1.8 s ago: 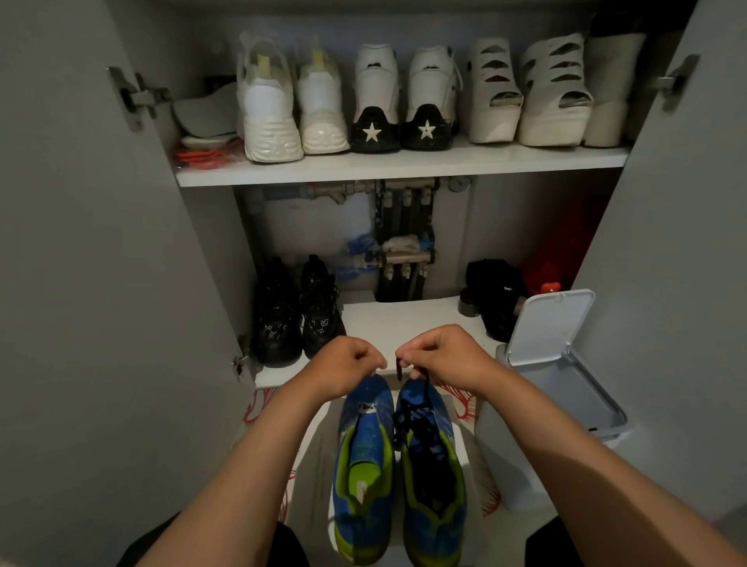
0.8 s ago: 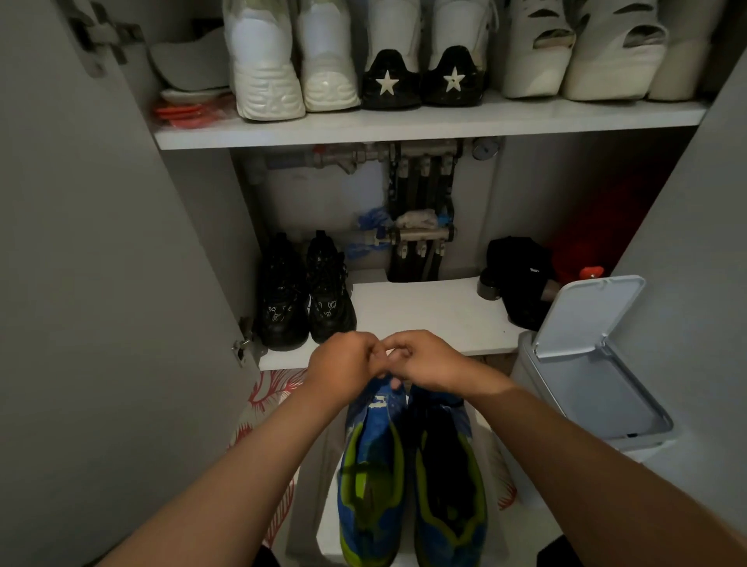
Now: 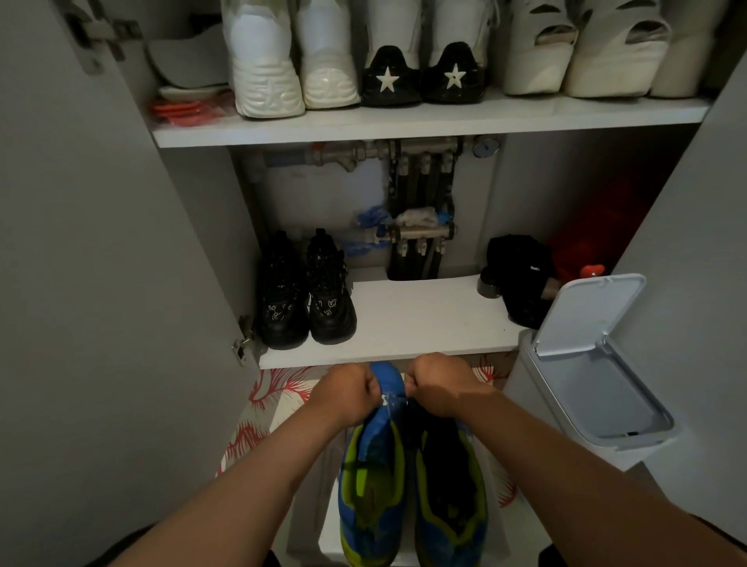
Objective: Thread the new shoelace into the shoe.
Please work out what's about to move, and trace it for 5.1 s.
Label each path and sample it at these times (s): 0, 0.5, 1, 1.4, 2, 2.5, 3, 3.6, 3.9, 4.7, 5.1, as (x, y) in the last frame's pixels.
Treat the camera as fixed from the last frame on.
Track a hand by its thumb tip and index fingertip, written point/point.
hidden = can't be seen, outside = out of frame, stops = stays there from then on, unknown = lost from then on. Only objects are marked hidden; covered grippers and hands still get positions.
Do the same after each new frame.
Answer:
black shoelace: (391, 395) (390, 397) (389, 396) (388, 397) (389, 397) (364, 366) (360, 339) (338, 380) (349, 397) (326, 438) (390, 396)
left hand: (373, 390)/(373, 397) (383, 399)/(384, 401) (383, 400)/(384, 399) (377, 395)/(383, 398) (372, 393)/(377, 397) (345, 355)/(345, 362) (370, 361)/(367, 375) (320, 311)/(326, 319) (343, 392)/(327, 403) (352, 380)/(361, 359) (362, 387)/(360, 383)
right hand: (413, 380)/(418, 389) (414, 379)/(414, 370) (406, 390)/(403, 384) (401, 389)/(405, 384) (401, 394)/(403, 390) (378, 382)/(377, 385) (356, 335)/(355, 334) (366, 389)/(359, 387) (378, 389)/(362, 380) (403, 399)/(404, 379) (399, 387)/(389, 374)

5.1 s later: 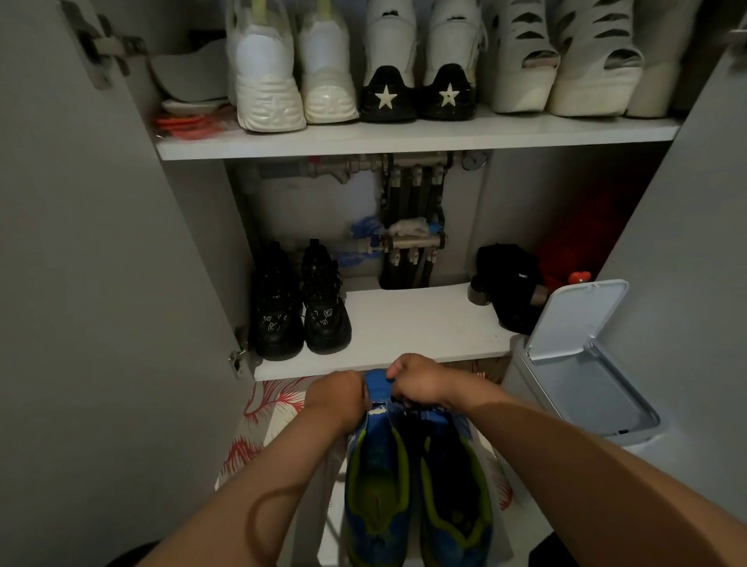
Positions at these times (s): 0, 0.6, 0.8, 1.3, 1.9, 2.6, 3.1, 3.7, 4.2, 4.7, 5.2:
blue and green sneaker: (378, 470) (367, 474) (369, 473) (361, 472) (380, 473) stops
black shoelace: (391, 403) (377, 378) (360, 385) (304, 418) (336, 409) (343, 355) (372, 373) (352, 377) (355, 388) (365, 383) (365, 368)
left hand: (363, 395)/(360, 392) (325, 391)/(320, 382) (333, 397)/(328, 387) (261, 436)/(253, 438) (329, 421)/(330, 385) (301, 333)/(306, 308) (326, 400)/(333, 399) (349, 387)/(336, 403) (339, 382)/(331, 399) (362, 367)/(355, 373) (352, 367)/(358, 364)
right hand: (400, 394)/(389, 382) (419, 358)/(412, 361) (399, 376)/(386, 368) (359, 411)/(367, 401) (397, 416)/(399, 393) (333, 374)/(329, 370) (424, 362)/(429, 355) (361, 380)/(354, 381) (390, 388)/(374, 367) (359, 383)/(354, 373) (375, 373)/(375, 374)

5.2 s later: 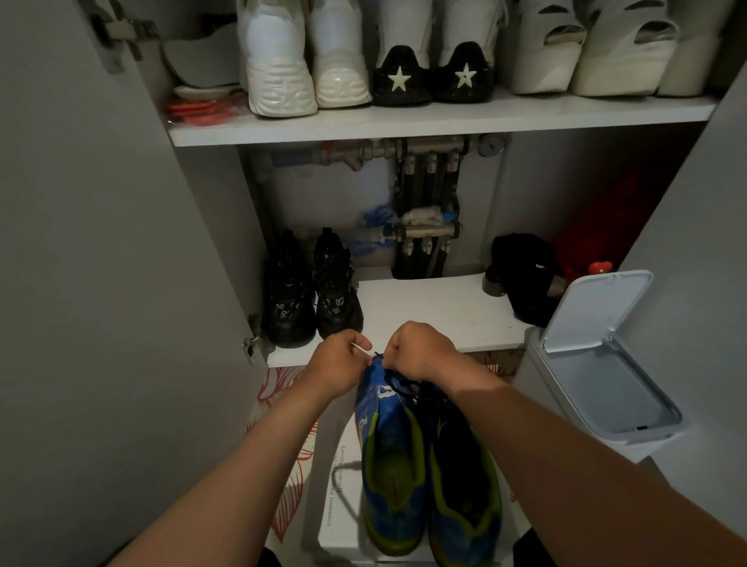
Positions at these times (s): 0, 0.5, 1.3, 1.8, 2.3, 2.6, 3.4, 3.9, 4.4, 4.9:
black shoelace: (376, 357) (379, 392) (376, 394) (376, 391) (377, 385) (361, 363) (343, 366) (351, 391) (332, 349) (327, 401)
left hand: (362, 355)/(368, 353) (364, 394)/(359, 404) (359, 386)/(359, 405) (357, 392)/(368, 396) (356, 384)/(362, 387) (335, 346)/(340, 348) (323, 320)/(338, 325) (341, 391)/(336, 395) (296, 325)/(293, 346) (311, 377)/(313, 352)
right hand: (385, 362)/(385, 362) (392, 379)/(391, 378) (388, 386)/(389, 380) (392, 379)/(398, 379) (388, 385)/(389, 378) (372, 372)/(363, 378) (359, 319)/(351, 319) (371, 371)/(360, 368) (337, 362)/(358, 375) (400, 369)/(387, 361)

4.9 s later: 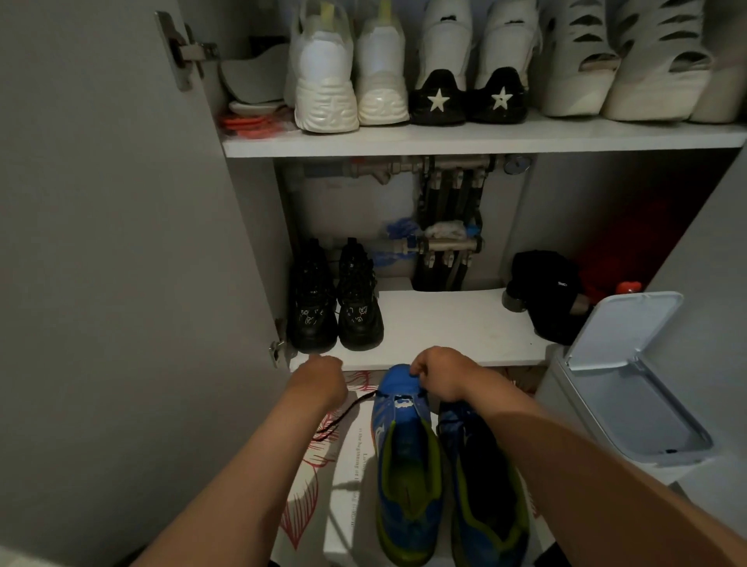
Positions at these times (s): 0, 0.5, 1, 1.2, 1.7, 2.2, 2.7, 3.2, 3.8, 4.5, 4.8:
black shoelace: (353, 407) (387, 397) (376, 402) (342, 438) (365, 393) (362, 361) (371, 346) (381, 311) (391, 195) (402, 252) (356, 370)
left hand: (337, 383)/(339, 358) (379, 392)/(373, 393) (363, 404)/(361, 399) (361, 421)/(363, 407) (351, 378)/(342, 389) (343, 309)/(350, 321) (351, 276)/(380, 250) (375, 191)/(398, 217) (404, 3)/(424, 43) (420, 173)/(424, 220) (366, 318)/(372, 329)
right hand: (425, 380)/(411, 371) (423, 395)/(429, 393) (398, 396)/(407, 390) (404, 400)/(405, 390) (422, 390)/(428, 389) (418, 308)/(406, 310) (443, 295)/(404, 261) (464, 186)/(437, 227) (473, 100)/(438, 119) (446, 162)/(440, 191) (439, 326)/(420, 316)

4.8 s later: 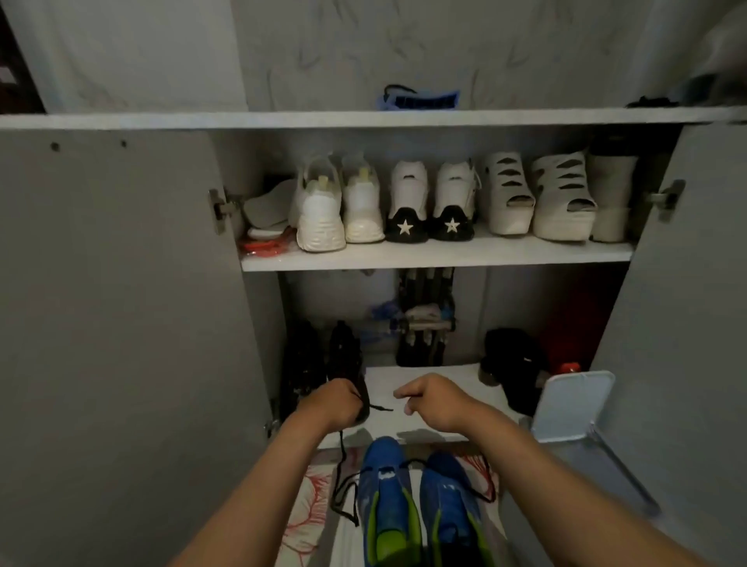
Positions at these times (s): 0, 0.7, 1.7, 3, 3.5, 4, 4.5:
blue and green sneaker: (389, 510) (387, 515) (392, 524) (387, 531) stops
black shoelace: (342, 450) (393, 472) (411, 450) (382, 473) (373, 478) (370, 482) (357, 465)
left hand: (351, 403)/(356, 412) (393, 484)/(383, 460) (396, 440)/(401, 419) (378, 489)/(366, 497) (364, 481)/(363, 498) (360, 479)/(366, 492) (341, 440)/(344, 450)
right hand: (413, 408)/(397, 399) (404, 469)/(407, 471) (421, 427)/(401, 426) (395, 467)/(396, 471) (384, 466)/(387, 472) (381, 476)/(385, 476) (386, 472)/(386, 472)

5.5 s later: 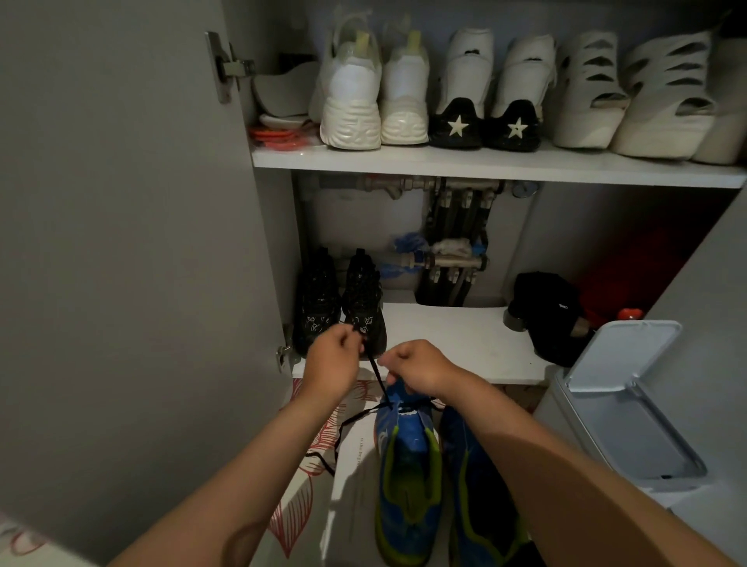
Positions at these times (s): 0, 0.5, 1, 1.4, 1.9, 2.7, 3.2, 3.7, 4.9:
black shoelace: (376, 376) (383, 375) (379, 375) (358, 398) (342, 427) (335, 446) (336, 395) (360, 378) (394, 366)
left hand: (354, 334)/(364, 350) (357, 361)/(365, 351) (373, 358)/(383, 371) (356, 353)/(361, 355) (311, 434)/(312, 401) (362, 413)/(368, 398) (311, 381)/(317, 382) (355, 358)/(352, 342) (390, 348)/(398, 345)
right hand: (382, 355)/(378, 366) (377, 333)/(369, 343) (390, 359)/(385, 370) (373, 417)/(371, 399) (386, 408)/(383, 393) (378, 395)/(373, 399) (379, 392)/(377, 396) (367, 373)/(372, 388) (389, 334)/(386, 338)

